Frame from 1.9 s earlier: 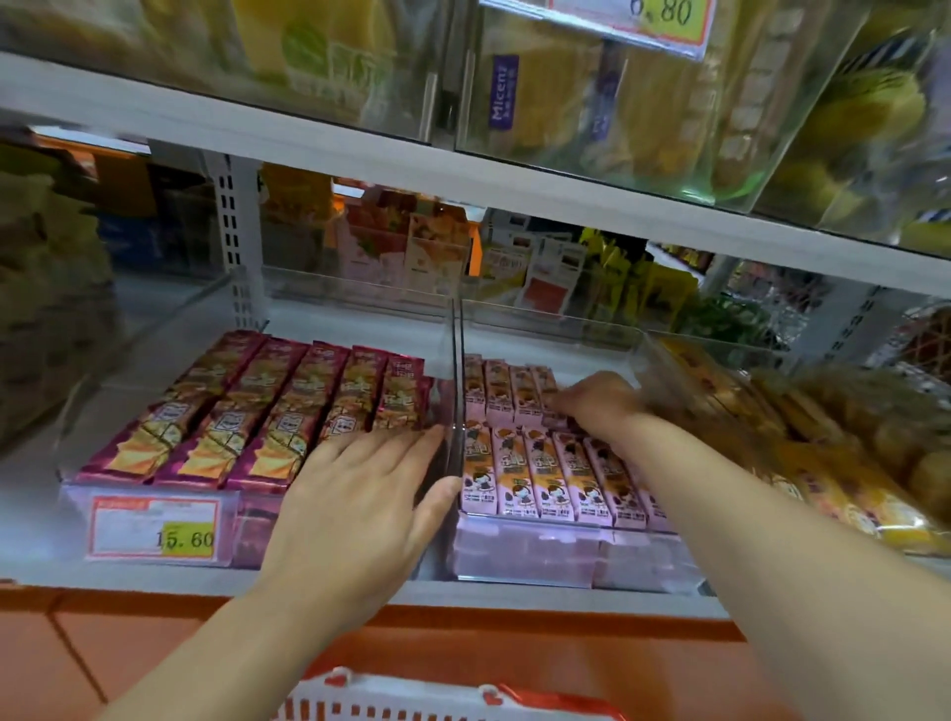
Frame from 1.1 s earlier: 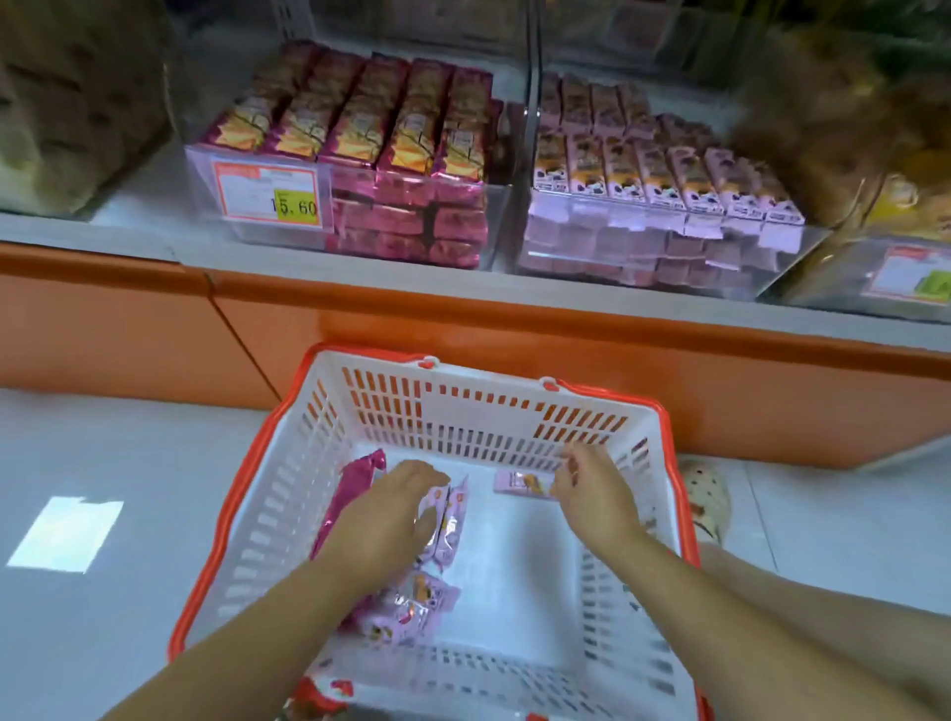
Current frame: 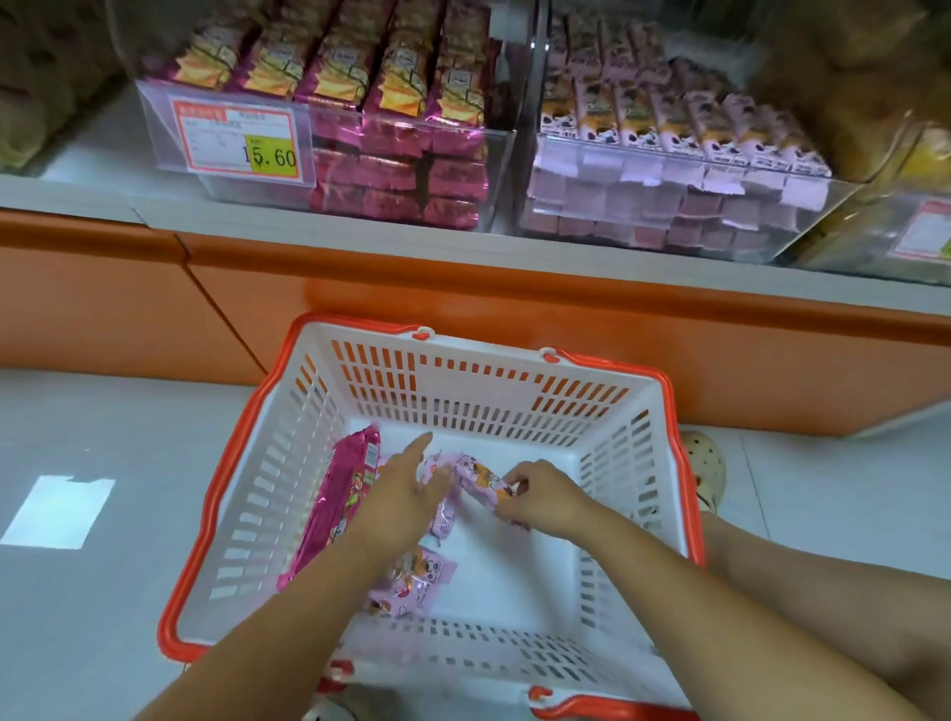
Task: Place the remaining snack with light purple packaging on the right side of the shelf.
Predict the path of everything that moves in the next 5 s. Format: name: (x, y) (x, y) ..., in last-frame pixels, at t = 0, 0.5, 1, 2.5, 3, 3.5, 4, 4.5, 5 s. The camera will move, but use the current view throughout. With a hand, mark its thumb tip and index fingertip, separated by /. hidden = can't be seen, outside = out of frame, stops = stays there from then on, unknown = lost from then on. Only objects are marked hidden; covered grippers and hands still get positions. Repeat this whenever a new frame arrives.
light purple snack bar: (484, 482) (538, 483) (556, 516) (705, 27) (680, 57) stops
left hand: (449, 463)/(433, 428) (498, 493)/(511, 471) (536, 551)/(543, 498) outside (567, 5)/outside (413, 439)/(427, 416) (394, 516)/(402, 495) (388, 499)/(395, 481) (386, 502)/(391, 488)
right hand: (499, 510)/(502, 496) (559, 457)/(555, 407) (571, 441)/(564, 412) (707, 9)/(711, 27) outside (540, 440)/(527, 423) (444, 512)/(459, 491) (445, 528)/(453, 516) (435, 516)/(427, 511)

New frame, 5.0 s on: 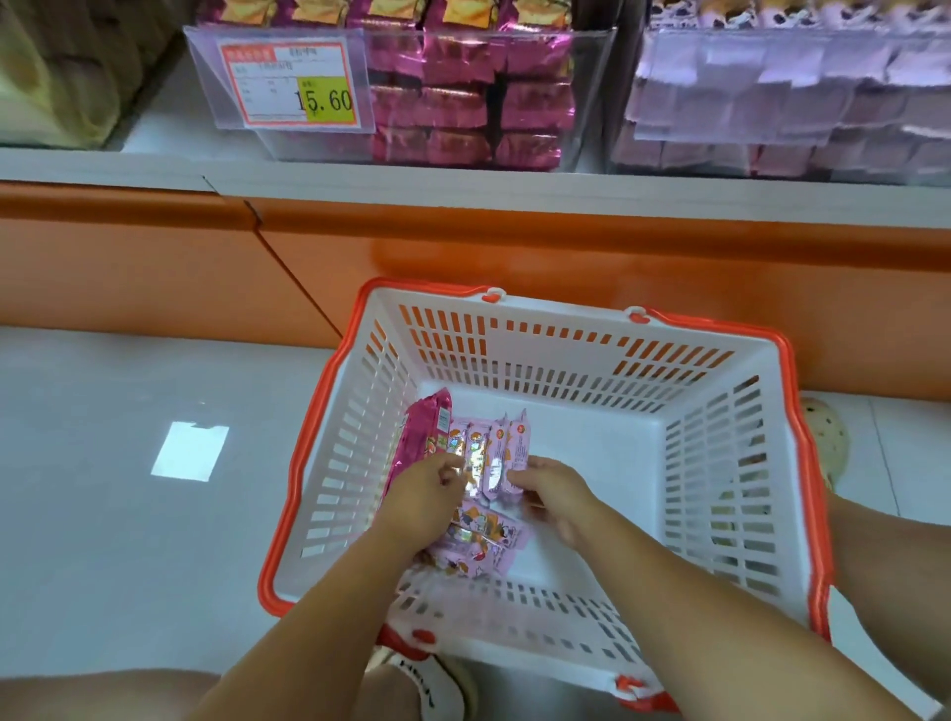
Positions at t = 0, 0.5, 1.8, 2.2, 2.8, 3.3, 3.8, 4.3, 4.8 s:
light purple snack bar: (514, 456) (553, 471) outside outside outside stops
light purple snack bar: (490, 523) (490, 523) (490, 523) (490, 523) (490, 523) (490, 523) (482, 514) (537, 473) (589, 485)
left hand: (460, 468)/(465, 453) (535, 424)/(542, 414) outside outside (499, 357)/(517, 318) (435, 482)/(454, 462) (434, 484)/(454, 468) (506, 425)/(508, 419) (558, 430)/(563, 428)
right hand: (510, 483)/(501, 477) (577, 507)/(537, 489) outside outside (652, 325)/(631, 279) (519, 533)/(516, 501) (500, 534)/(515, 527) (548, 508)/(548, 471) (595, 548)/(599, 483)

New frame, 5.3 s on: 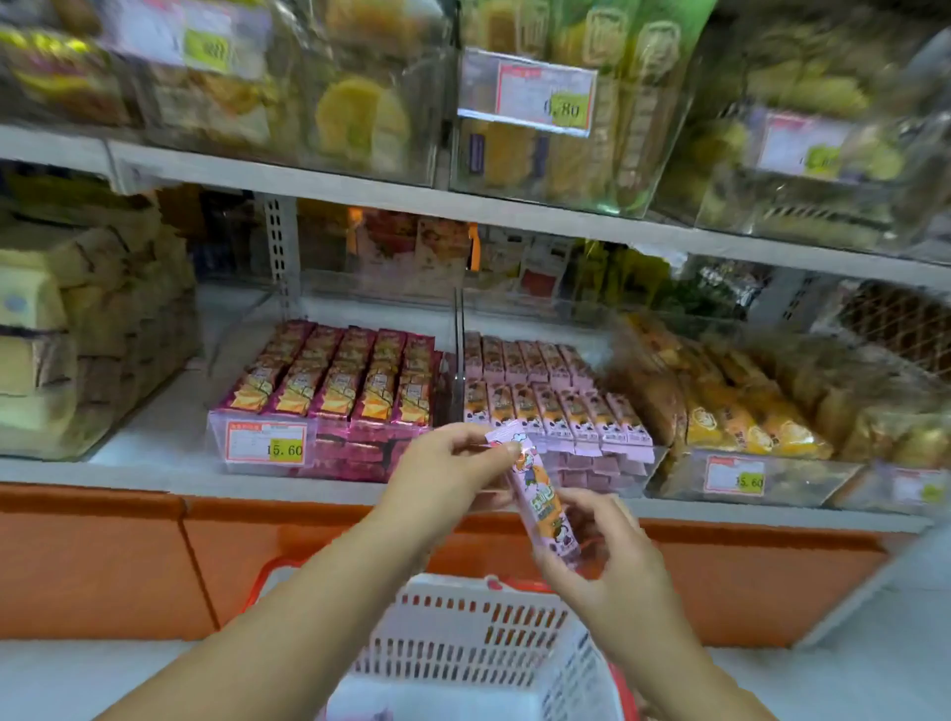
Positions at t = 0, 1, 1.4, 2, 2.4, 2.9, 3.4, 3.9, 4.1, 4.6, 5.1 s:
light purple snack bar: (538, 497) (603, 366) stops
light purple snack bar: outside outside outside outside outside outside outside (463, 697) (485, 566) (499, 383) (478, 393)
left hand: (515, 447)/(513, 448) (472, 363)/(460, 320) (450, 383)/(446, 344) outside/(360, 702) outside outside outside outside/(459, 680) (489, 622)/(489, 543) (433, 401)/(434, 359) (436, 426)/(448, 384)
right hand: (532, 551)/(542, 500) (590, 362)/(598, 347) (582, 356)/(586, 338) outside outside outside outside/(463, 708) (465, 706)/(472, 642) (484, 584)/(493, 512) (499, 379)/(515, 365) (486, 386)/(489, 371)

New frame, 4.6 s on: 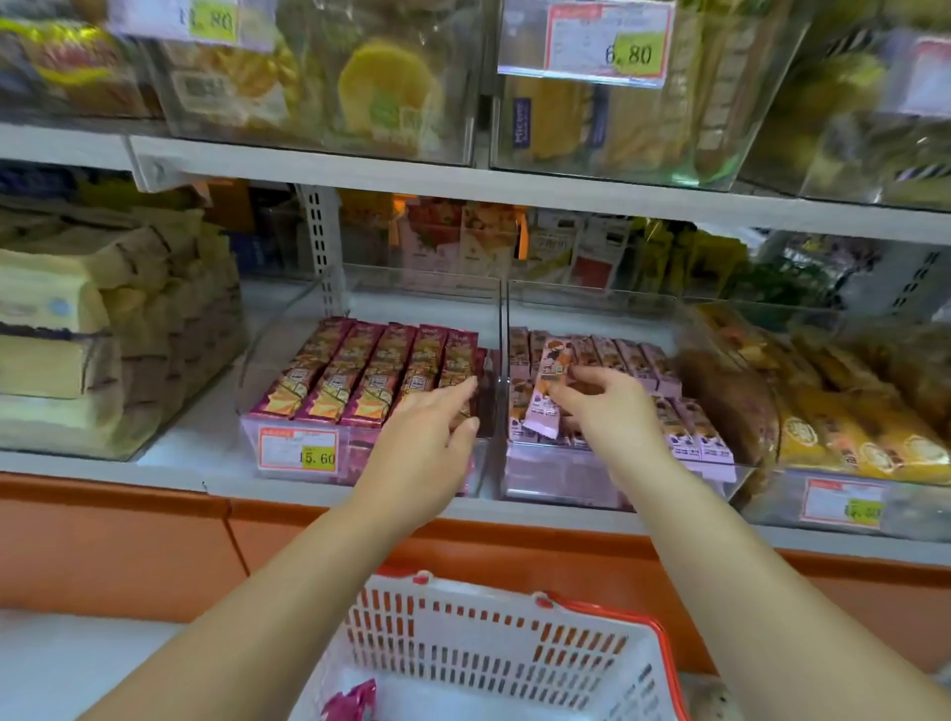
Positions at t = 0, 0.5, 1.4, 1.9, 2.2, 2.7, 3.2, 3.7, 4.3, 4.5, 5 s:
light purple snack bar: (548, 387) (524, 398) stops
light purple snack bar: outside outside outside outside outside (515, 671) (584, 395) (557, 401) stops
left hand: (473, 410)/(474, 362) (476, 438)/(490, 389) outside outside outside (523, 696)/(535, 666) (502, 426)/(496, 365) (433, 447)/(454, 408) outside outside/(392, 716) outside/(444, 717)
right hand: (548, 383)/(566, 366) (533, 391)/(537, 373) outside outside outside (516, 687)/(522, 612) (586, 388)/(599, 369) (621, 371)/(615, 354) outside outside outside

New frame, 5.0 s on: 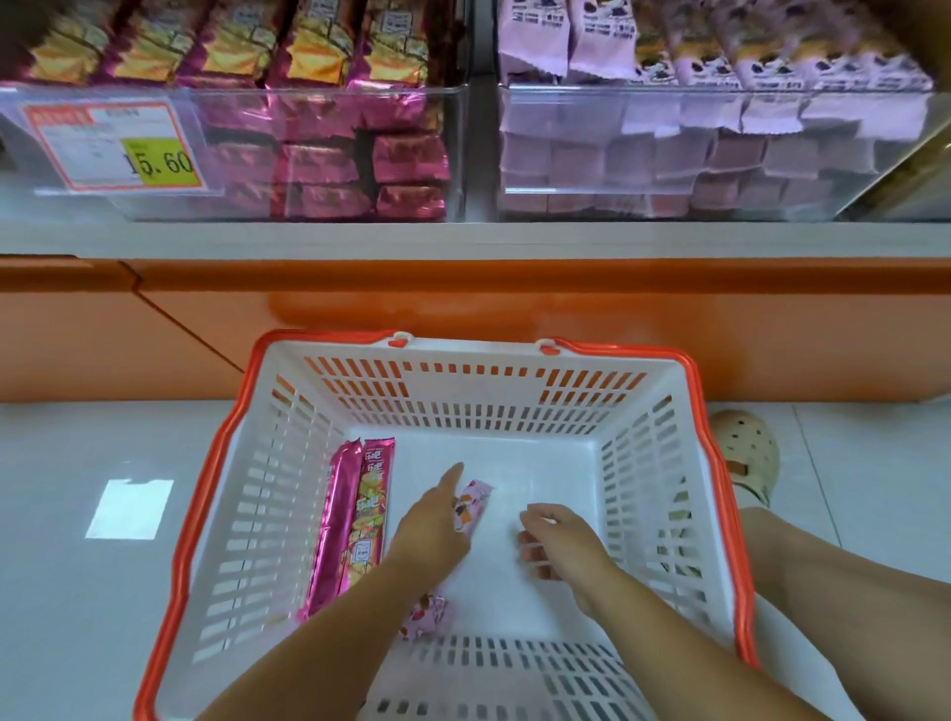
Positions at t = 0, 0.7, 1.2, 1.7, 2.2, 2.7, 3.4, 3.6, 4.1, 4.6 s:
light purple snack bar: (470, 507) (545, 549) (629, 403) outside (663, 3) stops
light purple snack bar: (426, 611) (426, 611) (426, 611) (426, 611) (426, 611) (426, 611) (431, 611) (428, 593) (477, 536) (501, 498)
left hand: (464, 526)/(458, 458) (520, 575)/(523, 532) (586, 471)/(600, 411) (507, 25)/outside (409, 111)/outside (392, 598)/(395, 560) (418, 627)/(425, 607) (441, 575)/(443, 573) (456, 485)/(453, 487) (470, 435)/(473, 443)
right hand: (525, 514)/(523, 512) (565, 484)/(556, 470) (604, 407)/(597, 335) outside outside (516, 546)/(523, 536) (521, 561)/(522, 564) (518, 561)/(512, 557) (503, 587)/(490, 549) (525, 570)/(516, 514)

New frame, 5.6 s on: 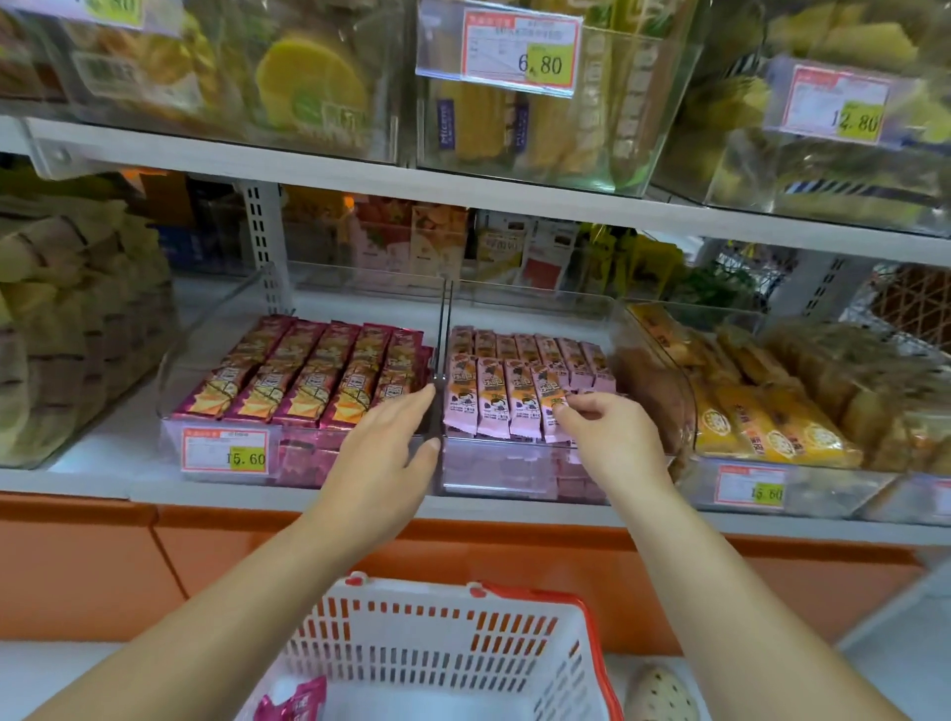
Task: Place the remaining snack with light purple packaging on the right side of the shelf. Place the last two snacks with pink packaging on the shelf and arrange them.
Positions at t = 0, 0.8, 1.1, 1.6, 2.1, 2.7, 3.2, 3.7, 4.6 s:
light purple snack bar: outside outside outside outside outside (478, 626) (603, 399) (576, 406) (603, 391)
left hand: (436, 428)/(433, 367) outside outside outside outside/(401, 696) (448, 568)/(458, 544) (453, 429)/(429, 359) (428, 444)/(430, 374) outside
right hand: (565, 397)/(570, 392) outside outside outside outside (509, 679)/(507, 635) (622, 400)/(619, 392) (592, 404)/(594, 400) outside

